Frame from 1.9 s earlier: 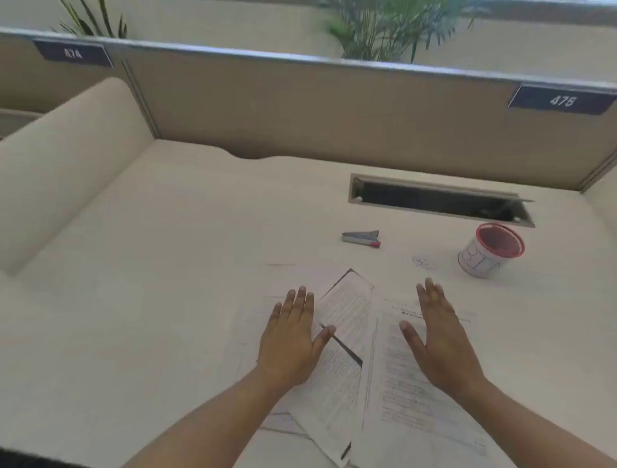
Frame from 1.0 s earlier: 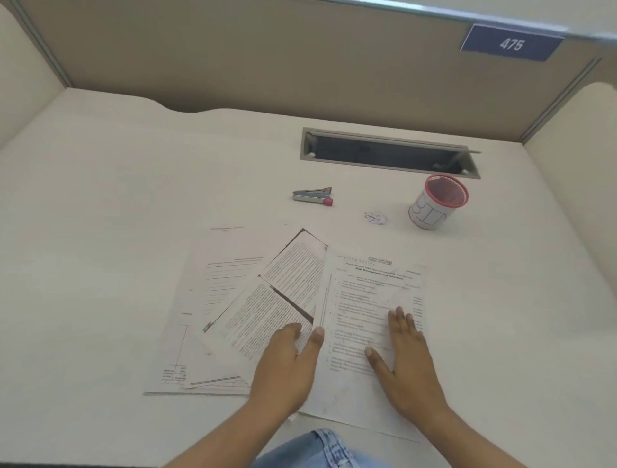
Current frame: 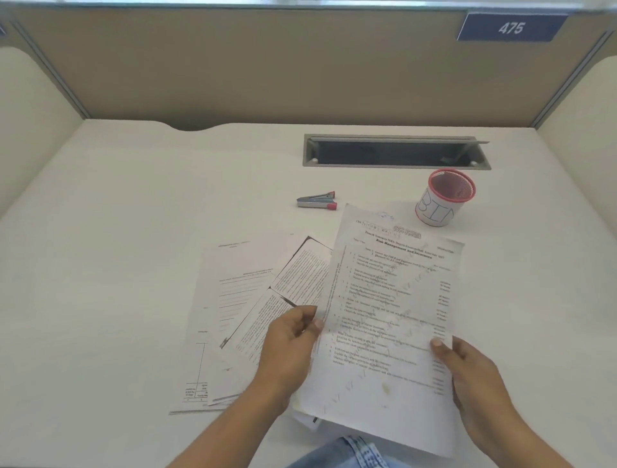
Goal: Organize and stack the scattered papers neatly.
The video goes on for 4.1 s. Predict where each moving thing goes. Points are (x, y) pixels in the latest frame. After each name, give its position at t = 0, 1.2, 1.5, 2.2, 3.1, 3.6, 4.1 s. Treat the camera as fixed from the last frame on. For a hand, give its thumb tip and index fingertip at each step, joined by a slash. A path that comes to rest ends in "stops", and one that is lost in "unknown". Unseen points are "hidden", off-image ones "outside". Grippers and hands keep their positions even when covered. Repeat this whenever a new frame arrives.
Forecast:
printed exam paper (top sheet of the stack): (386, 323) (359, 321) (355, 311) (346, 344) (374, 308) (372, 306) (379, 308)
photocopied text sheets with black marks: (280, 301) (278, 293) (285, 255) (265, 299) (286, 319) (283, 319) (289, 316)
lined form sheets: (224, 309) (224, 309) (224, 309) (224, 309) (224, 309) (247, 322) (248, 325)
left hand: (321, 317)/(332, 314) (266, 312)/(276, 316) (283, 313)/(296, 313) (278, 311)/(297, 325) (239, 330)/(182, 328) (239, 329)/(188, 325) (214, 314)/(212, 313)
right hand: (431, 342)/(425, 333) (397, 341)/(389, 326) (392, 327)/(386, 316) (386, 325)/(379, 324) (406, 313)/(402, 306) (403, 315)/(399, 306) (410, 317)/(404, 307)

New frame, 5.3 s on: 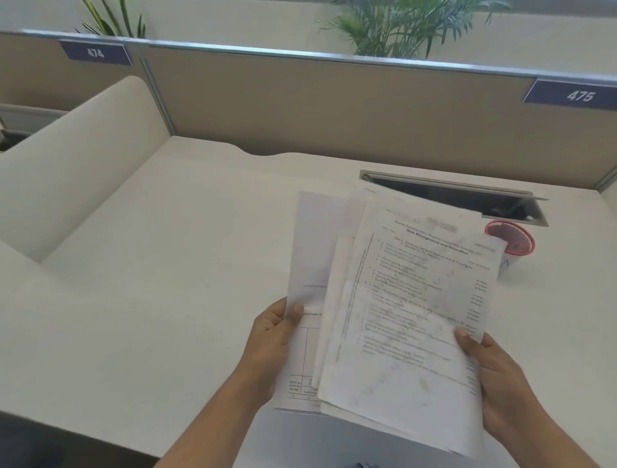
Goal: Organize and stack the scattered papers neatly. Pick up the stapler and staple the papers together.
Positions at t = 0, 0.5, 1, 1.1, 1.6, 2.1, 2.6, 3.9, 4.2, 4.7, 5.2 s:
printed exam paper (top sheet of the stack): (415, 314) (407, 313) (399, 318) (401, 309) (408, 291) (404, 294) (416, 287) (406, 274) (377, 284) (355, 303) (349, 302)
photocopied text sheets with black marks: (333, 304) (330, 285) hidden hidden hidden hidden hidden hidden hidden hidden hidden
lined form sheets: (310, 290) (318, 274) hidden hidden hidden hidden hidden hidden hidden hidden hidden
left hand: (303, 300)/(316, 296) (322, 305)/(338, 304) (343, 312)/(353, 294) (349, 309)/(361, 288) (380, 269)/(368, 247) (356, 230)/(390, 242) (381, 244)/(387, 232) (372, 255)/(381, 246) (338, 234)/(345, 233) (315, 242)/(320, 237) (314, 246)/(318, 241)
right hand: (453, 334)/(437, 317) (448, 328)/(432, 313) (438, 324)/(432, 310) (438, 313)/(430, 301) (441, 280)/(440, 260) (462, 278)/(453, 255) (465, 267)/(463, 252) (436, 285)/(436, 263) (406, 278)/(396, 269) (394, 296)/(393, 301) (380, 244)/(380, 223)

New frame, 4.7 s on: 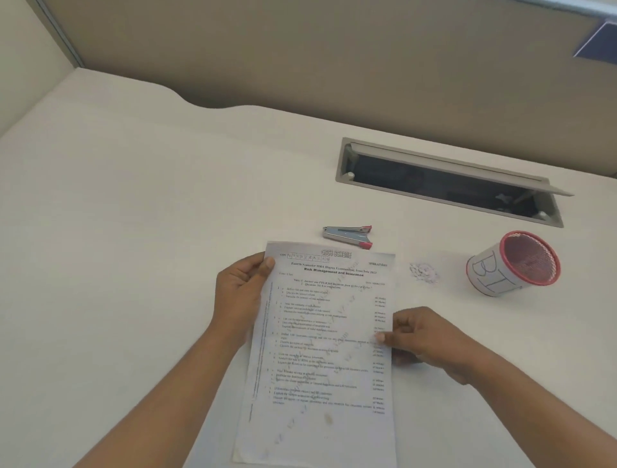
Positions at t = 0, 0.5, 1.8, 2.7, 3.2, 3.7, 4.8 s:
printed exam paper (top sheet of the stack): (323, 349) (315, 349) (306, 355) (307, 362) (308, 364) (308, 352) (315, 337)
small silver and red stapler: (347, 236) (347, 236) (298, 254) (293, 264) (289, 262) (317, 237) (347, 225)
left hand: (272, 258)/(279, 251) (270, 263)/(276, 256) (271, 264)/(277, 255) (276, 268)/(275, 263) stops
right hand: (375, 336)/(374, 338) (361, 251)/(364, 221) (286, 269)/(275, 243) (282, 275)/(277, 263) (281, 267)/(277, 263) (303, 251)/(300, 229) (357, 236)/(356, 212)

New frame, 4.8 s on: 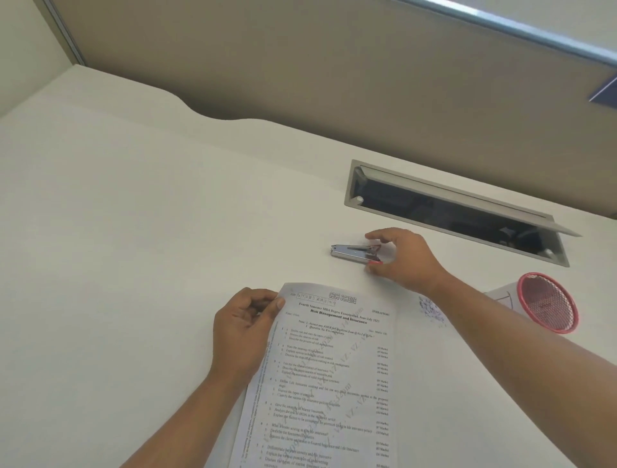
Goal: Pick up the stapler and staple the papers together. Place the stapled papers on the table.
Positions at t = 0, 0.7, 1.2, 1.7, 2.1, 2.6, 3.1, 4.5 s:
printed exam paper (top sheet of the stack): (323, 381) outside outside outside outside outside outside (294, 361)
left hand: (281, 300)/(279, 296) (374, 410)/(403, 407) outside outside outside unknown
right hand: (367, 266)/(367, 239) (468, 439)/(426, 430) outside unknown

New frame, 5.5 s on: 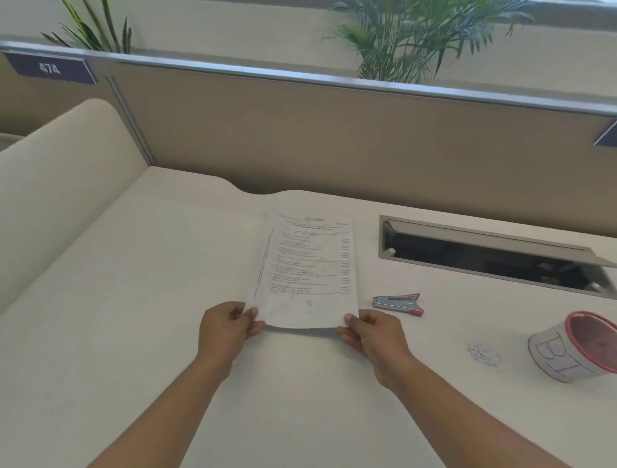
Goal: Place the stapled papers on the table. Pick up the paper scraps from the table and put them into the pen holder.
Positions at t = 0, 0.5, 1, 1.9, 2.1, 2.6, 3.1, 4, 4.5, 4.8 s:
small paper scraps: (484, 353) (484, 353) (484, 353) (484, 353) (484, 353) (484, 353) (474, 349) (479, 353) (562, 336) (600, 332)
left hand: (252, 311)/(253, 313) (257, 300)/(252, 296) (263, 300)/(248, 303) (393, 393)/(371, 353) (400, 401)/(376, 359) (403, 399)/(373, 348) stops
right hand: (347, 317)/(343, 319) (349, 313)/(352, 329) (350, 312)/(356, 326) (459, 446)/(457, 413) outside/(494, 435) (498, 392)/(506, 363) (476, 353)/(471, 341) (495, 353)/(490, 354) (572, 336)/(581, 334) (607, 324)/(613, 326)

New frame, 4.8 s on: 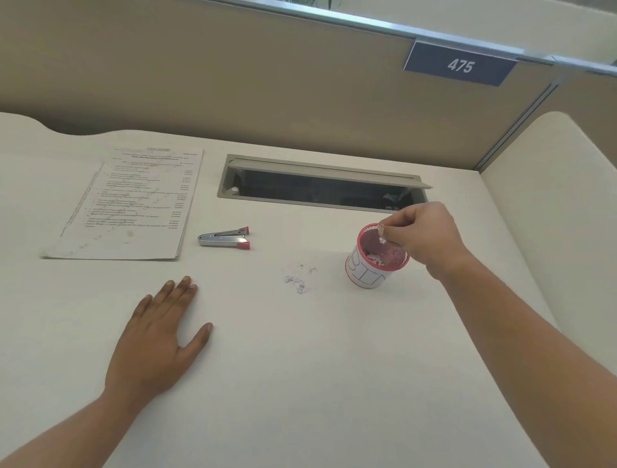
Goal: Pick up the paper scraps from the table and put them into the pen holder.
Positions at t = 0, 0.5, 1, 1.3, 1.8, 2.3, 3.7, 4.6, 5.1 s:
small paper scraps: (382, 238) (377, 254) (299, 281) (299, 281) (299, 281) hidden (287, 290) (284, 298) (288, 286)
right hand: (381, 229)/(381, 229) (396, 242)/(380, 242) (393, 235)/(376, 235) (382, 213)/(371, 212) (318, 266)/(312, 252) (283, 260)/(295, 240) (294, 291)/(293, 275) (293, 291)/(284, 295) (292, 292)/(290, 290)

